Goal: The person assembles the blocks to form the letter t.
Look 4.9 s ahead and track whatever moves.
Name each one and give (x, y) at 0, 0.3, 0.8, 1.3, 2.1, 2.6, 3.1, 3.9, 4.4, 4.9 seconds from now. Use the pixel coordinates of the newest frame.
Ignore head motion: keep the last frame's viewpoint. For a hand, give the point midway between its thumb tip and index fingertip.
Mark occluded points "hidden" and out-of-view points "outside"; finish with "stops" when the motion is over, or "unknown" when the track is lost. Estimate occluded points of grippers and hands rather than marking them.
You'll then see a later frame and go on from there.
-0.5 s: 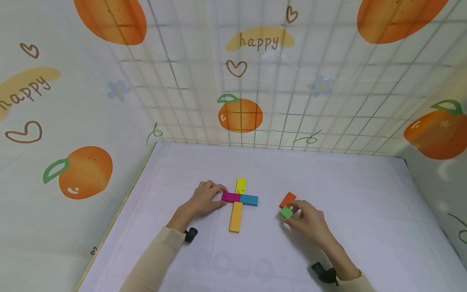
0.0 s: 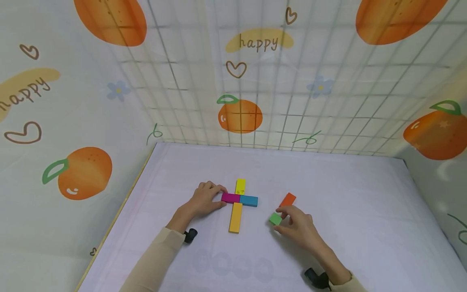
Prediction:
green square block: (275, 219) (271, 220) (264, 224) (253, 231) (243, 240) (241, 241) stops
right hand: (273, 220) (269, 221) (262, 225) (252, 231) (241, 242) (239, 244) (237, 244) (237, 243) (237, 243) (249, 231)

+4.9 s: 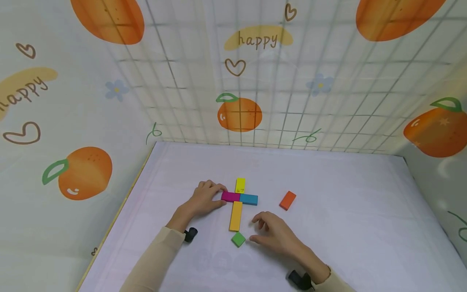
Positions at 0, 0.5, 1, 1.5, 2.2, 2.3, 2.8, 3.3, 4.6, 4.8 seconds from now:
right hand: (249, 230) (266, 217) (282, 204) (290, 197) (287, 198) (286, 198) (286, 198) (287, 199) (285, 203) (284, 204)

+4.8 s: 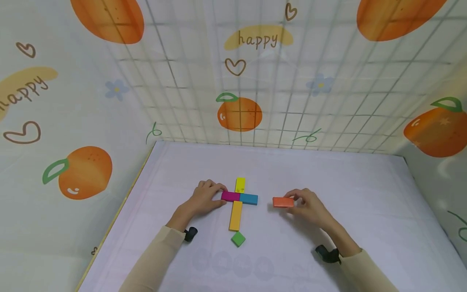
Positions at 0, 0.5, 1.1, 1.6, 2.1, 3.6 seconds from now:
red-orange rectangular block: (283, 202) (279, 210) (269, 225) (261, 236) (257, 244) (255, 245)
right hand: (284, 204) (279, 212) (269, 226) (261, 237) (257, 245) (257, 248)

